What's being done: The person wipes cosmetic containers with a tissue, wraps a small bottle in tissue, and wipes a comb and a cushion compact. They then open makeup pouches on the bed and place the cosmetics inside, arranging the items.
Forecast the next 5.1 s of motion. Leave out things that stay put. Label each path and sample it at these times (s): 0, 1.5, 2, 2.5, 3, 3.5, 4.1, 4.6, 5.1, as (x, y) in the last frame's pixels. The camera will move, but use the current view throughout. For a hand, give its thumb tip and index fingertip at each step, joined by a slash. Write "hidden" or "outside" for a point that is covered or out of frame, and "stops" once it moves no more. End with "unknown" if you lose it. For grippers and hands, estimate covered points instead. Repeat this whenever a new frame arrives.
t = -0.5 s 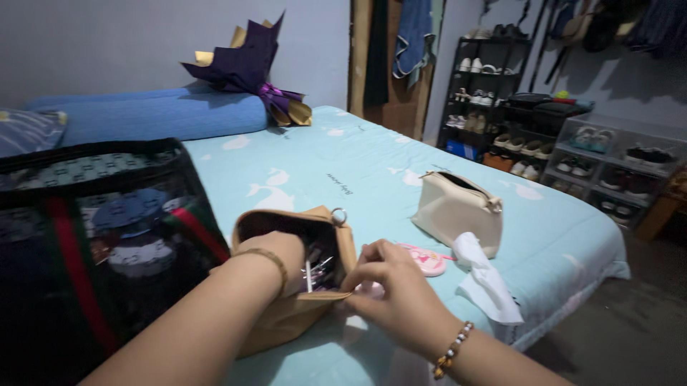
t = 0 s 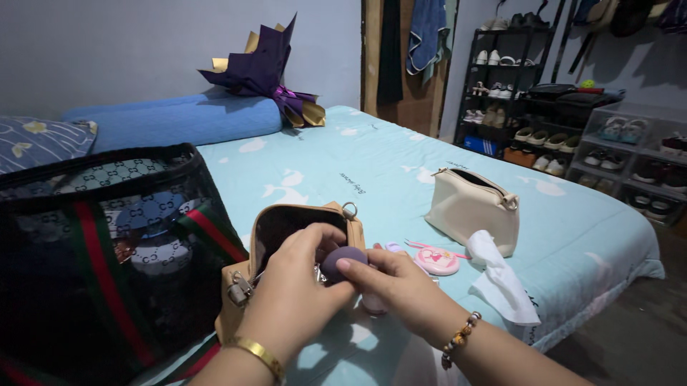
purple makeup sponge: (343, 263) (342, 176) stops
pair of thin makeup pencils: hidden (308, 233) (302, 214) (345, 216) (374, 256) (398, 206) (357, 226) (381, 270) (391, 229)
left hand: (351, 283)/(341, 241) (325, 253)/(305, 256) (296, 235)/(296, 228) (344, 225)/(349, 231) (385, 216)/(399, 265) (364, 235)/(378, 265) (320, 253)/(324, 246) (304, 254)/(300, 249) (345, 187)/(347, 184)
right hand: (350, 264)/(341, 275) (384, 204)/(387, 187) (350, 238)/(346, 234) (381, 174)/(351, 189) (393, 189)/(358, 206) (402, 195)/(377, 199) (360, 239)/(340, 233) (367, 257)/(349, 258) (388, 209)/(357, 214)

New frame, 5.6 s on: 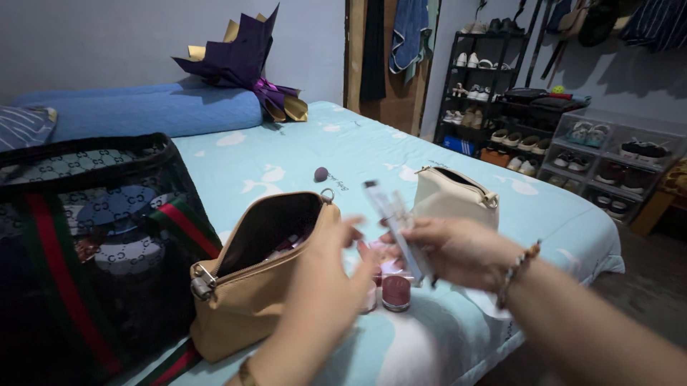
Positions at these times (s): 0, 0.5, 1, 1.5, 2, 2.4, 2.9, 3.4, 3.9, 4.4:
pair of thin makeup pencils: (413, 238) (427, 224) (424, 232) stops
silver makeup brush: (394, 231) (412, 224) (415, 238) stops
tan makeup pouch: (263, 279) (263, 279) (263, 279) (285, 255) (286, 284) stops
pink lip gloss tube: hidden hidden hidden hidden hidden hidden (313, 237) (325, 250) (274, 232) (264, 250)
left hand: (376, 252)/(358, 224) (383, 294)/(359, 236) (360, 257)/(356, 219) (309, 278)/(322, 274) (317, 246)/(304, 248) (305, 257)/(286, 253) (293, 255)/(290, 255) (313, 268)/(303, 260) (271, 246)/(259, 244) (258, 259)/(248, 253)
right hand: (403, 230)/(387, 239) (416, 227)/(412, 230) (432, 237)/(415, 228) (363, 238)/(342, 215) (350, 276)/(342, 268) (346, 279)/(339, 274) (350, 279)/(342, 273) (350, 285)/(340, 278) (347, 266)/(345, 266) (336, 265)/(329, 265)

